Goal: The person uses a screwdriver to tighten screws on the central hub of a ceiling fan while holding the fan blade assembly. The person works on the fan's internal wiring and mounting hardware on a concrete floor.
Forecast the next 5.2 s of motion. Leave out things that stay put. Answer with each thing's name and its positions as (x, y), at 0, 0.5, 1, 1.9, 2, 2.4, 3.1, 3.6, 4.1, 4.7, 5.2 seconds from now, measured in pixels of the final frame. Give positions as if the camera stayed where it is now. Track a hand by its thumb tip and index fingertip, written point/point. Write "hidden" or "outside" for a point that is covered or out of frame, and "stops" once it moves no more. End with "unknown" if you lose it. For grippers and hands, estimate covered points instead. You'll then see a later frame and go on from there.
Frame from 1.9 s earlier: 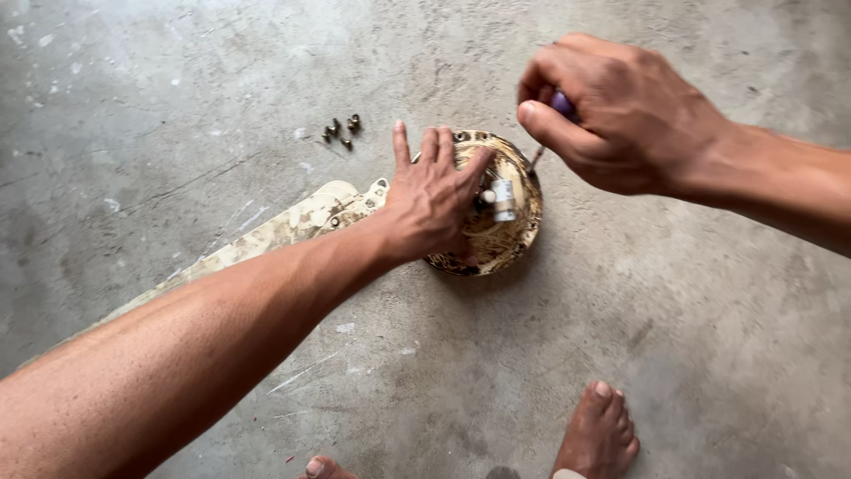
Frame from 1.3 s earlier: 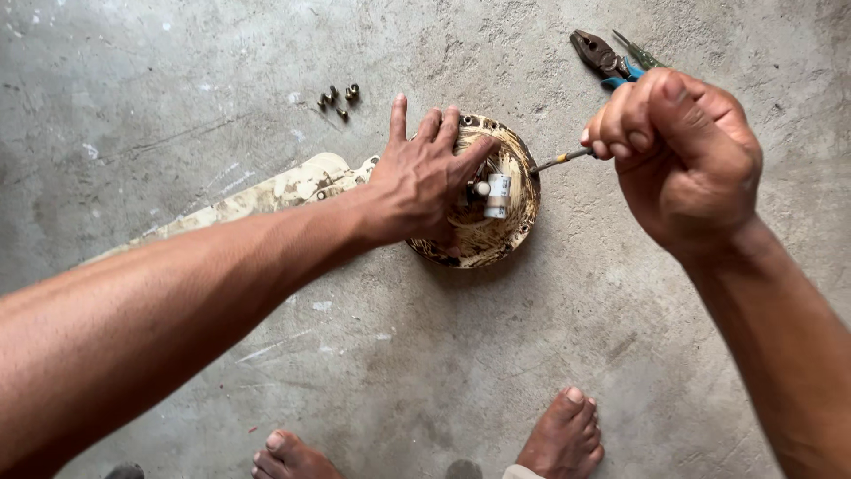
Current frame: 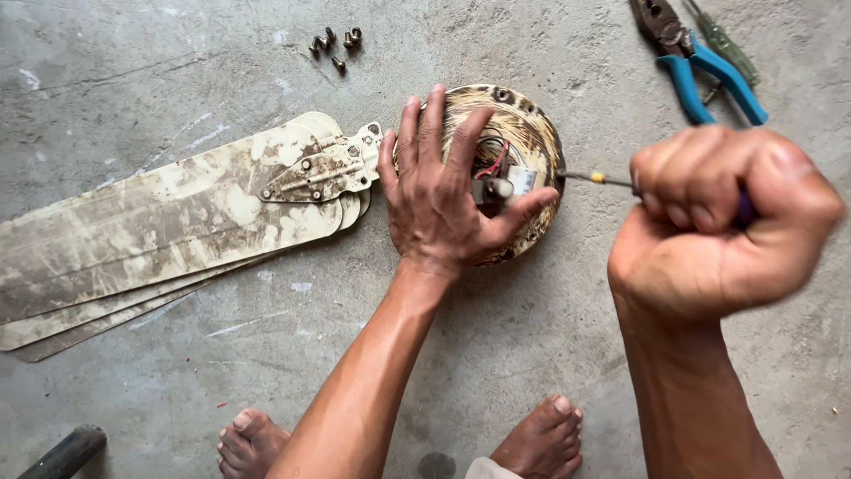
purple-handled screwdriver: (638, 186) (640, 158) (647, 188) (623, 191) (622, 184) (600, 183) (646, 166) (640, 162) (633, 173) (642, 135) (631, 161)
round cream fan motor hub: (476, 174) (482, 163) (476, 183) (475, 175) (474, 175) (474, 171) (476, 176) (476, 170) (479, 165) (475, 149) (476, 161)
left hand: (552, 201)/(485, 105) (554, 193)/(485, 103) (540, 196)/(480, 106) (541, 181)/(474, 110) (542, 185)/(478, 114) (537, 186)/(488, 99) (538, 178)/(478, 115) (539, 175)/(478, 113) (543, 169)/(478, 108) (540, 159)/(481, 98) (542, 169)/(492, 94)
right hand: (797, 150)/(721, 228) (759, 136)/(745, 190) (812, 137)/(756, 199) (749, 201)/(708, 253) (769, 178)/(727, 231) (700, 145)/(727, 189) (812, 135)/(741, 205) (784, 146)/(731, 218) (848, 153)/(748, 232) (777, 127)/(774, 172) (762, 100)/(729, 118)

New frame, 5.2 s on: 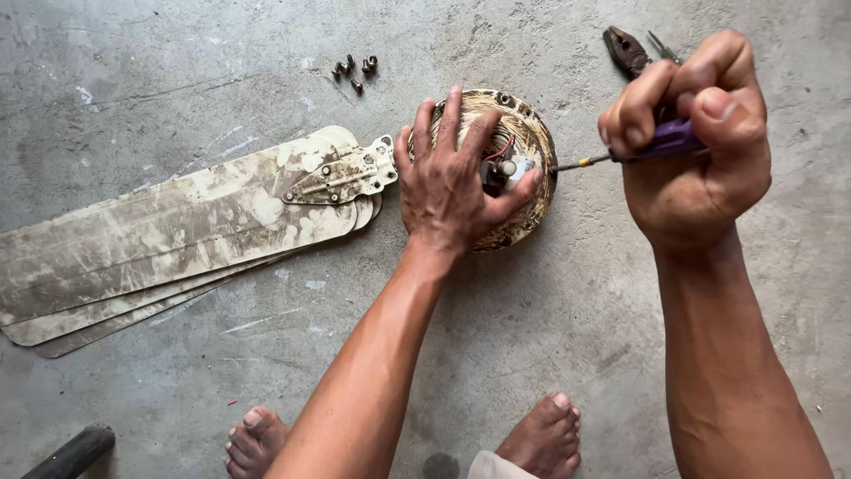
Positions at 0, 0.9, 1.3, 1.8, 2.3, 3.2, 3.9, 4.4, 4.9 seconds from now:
purple-handled screwdriver: (614, 156) (587, 155) (599, 153) (618, 176) (631, 154) (613, 144) (621, 151) (639, 142) (631, 151)
small dark screw: (552, 169) (552, 169) (552, 169) (552, 169) (552, 169) (559, 155) stops
left hand: (537, 175)/(492, 111) (535, 169)/(490, 103) (532, 170)/(494, 90) (458, 218)/(479, 100) (427, 219)/(441, 135) (434, 226)/(448, 100) stops
right hand: (713, 101)/(690, 119) (696, 96)/(671, 172) (674, 64)/(630, 131) (650, 154)/(742, 194) (648, 143)/(736, 186) (642, 143)/(627, 128) (626, 162)/(654, 137) (683, 137)/(701, 131) (665, 139)/(681, 147)

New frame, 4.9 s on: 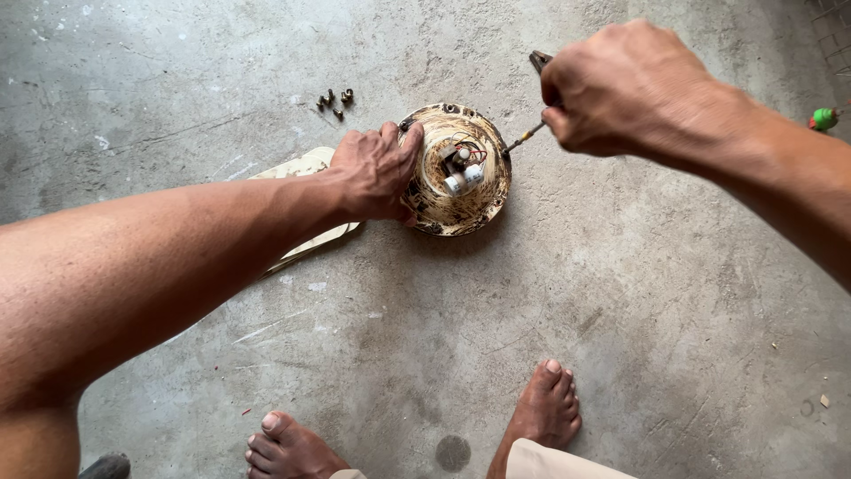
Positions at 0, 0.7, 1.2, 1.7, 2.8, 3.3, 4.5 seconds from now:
purple-handled screwdriver: (544, 124) (545, 121) (540, 129) (548, 126) (551, 128) (541, 119) (562, 122)
right hand: (562, 108)/(576, 114) (575, 119)/(555, 105) (557, 105)/(606, 126) (550, 90)/(587, 106) (580, 112)/(586, 121) (542, 119)/(533, 102) (579, 116)/(590, 106)

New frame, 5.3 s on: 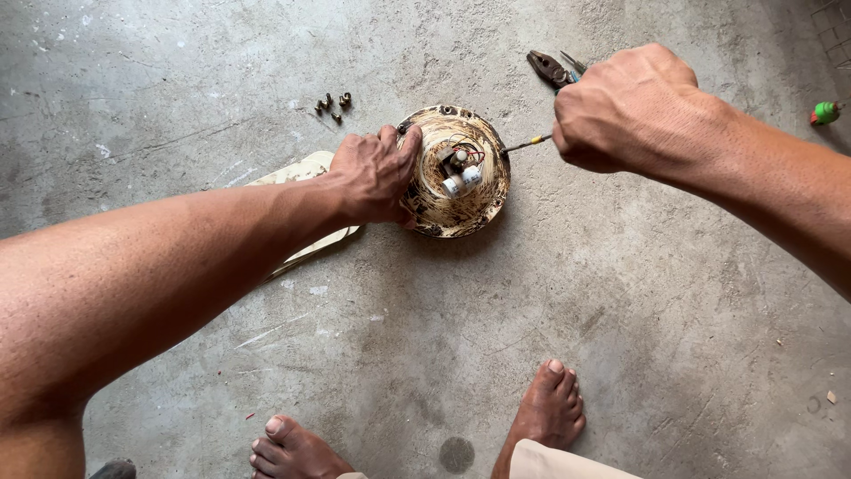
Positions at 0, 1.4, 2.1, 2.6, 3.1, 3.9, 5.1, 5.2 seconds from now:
purple-handled screwdriver: (552, 136) (581, 128) (521, 123) (507, 132) (512, 130) (512, 119) (496, 123) (494, 120)
small dark screw: (504, 152) (507, 151) (506, 150) hidden hidden (495, 129) (470, 133) (471, 132)
left hand: (413, 229)/(412, 128) (414, 229)/(413, 126) (413, 230)/(411, 127) (410, 229)/(409, 126) (401, 205)/(413, 128) (479, 155)/(448, 125) (475, 133)/(459, 118) (475, 130)/(459, 117)
right hand: (585, 110)/(622, 141) (601, 95)/(632, 107) (505, 140)/(537, 153) (507, 157)/(517, 151) (511, 156)/(519, 151) (505, 128)/(500, 143) (477, 142)/(474, 140) (477, 139)/(477, 139)

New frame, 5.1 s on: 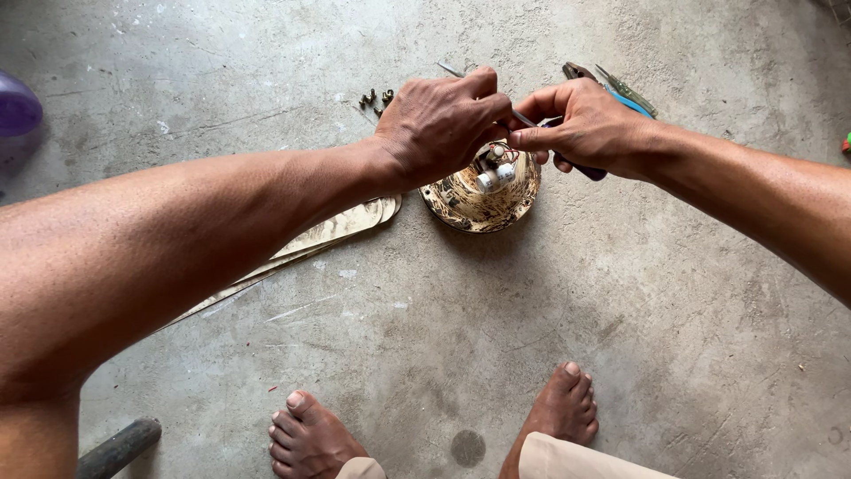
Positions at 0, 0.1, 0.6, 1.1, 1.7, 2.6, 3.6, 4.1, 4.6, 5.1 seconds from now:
purple-handled screwdriver: (532, 124) (531, 120) (529, 116) (535, 120) (536, 135) (522, 120) (572, 112) (569, 120) (575, 119) (595, 125)
left hand: (511, 131)/(497, 116) (512, 127)/(498, 114) (510, 120)/(494, 106) (488, 110)/(473, 104) (387, 86)/(362, 91) (365, 95)/(361, 98) (421, 161)/(451, 128) (415, 146)/(454, 99) (425, 174)/(393, 146) (419, 164)/(441, 140)
right hand: (512, 140)/(508, 139) (512, 137)/(512, 138) (515, 131)/(517, 134) (523, 144)/(521, 139) (519, 150)/(518, 148) (531, 143)/(505, 125) (576, 117)/(574, 109) (572, 125)/(569, 117) (579, 125)/(576, 115) (600, 131)/(599, 121)

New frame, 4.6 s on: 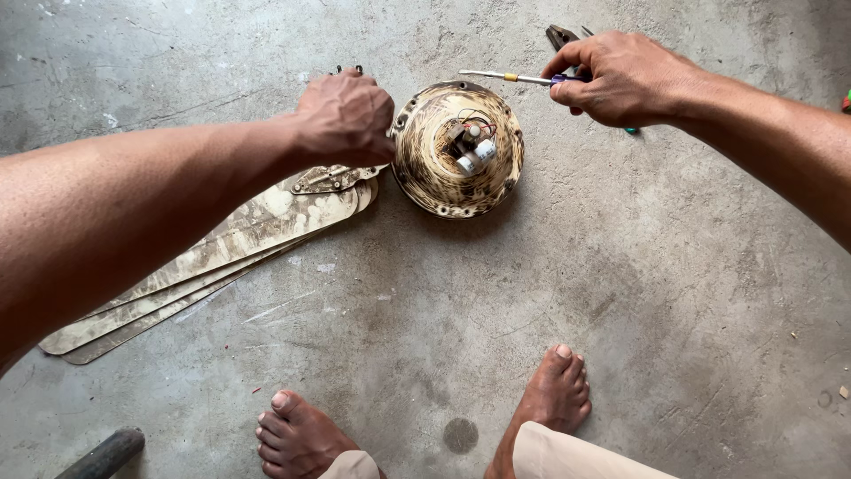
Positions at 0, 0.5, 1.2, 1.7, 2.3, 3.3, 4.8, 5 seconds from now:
purple-handled screwdriver: (553, 81) (575, 86) (598, 118) (583, 98) (556, 86) (522, 110) (548, 64) (536, 73)
left hand: (398, 152)/(361, 124) (390, 141)/(412, 113) (400, 156)/(386, 89) (408, 155)/(420, 127) (408, 155)/(415, 129) (418, 165)/(414, 118) (412, 155)/(421, 109) (415, 157)/(404, 135)
right hand: (557, 88)/(554, 76) (580, 93)/(579, 81) (614, 119)/(606, 108) (613, 104)/(595, 73) (570, 66)/(568, 77) (541, 87)/(564, 95) (535, 61)/(549, 78) (532, 44)/(531, 77)

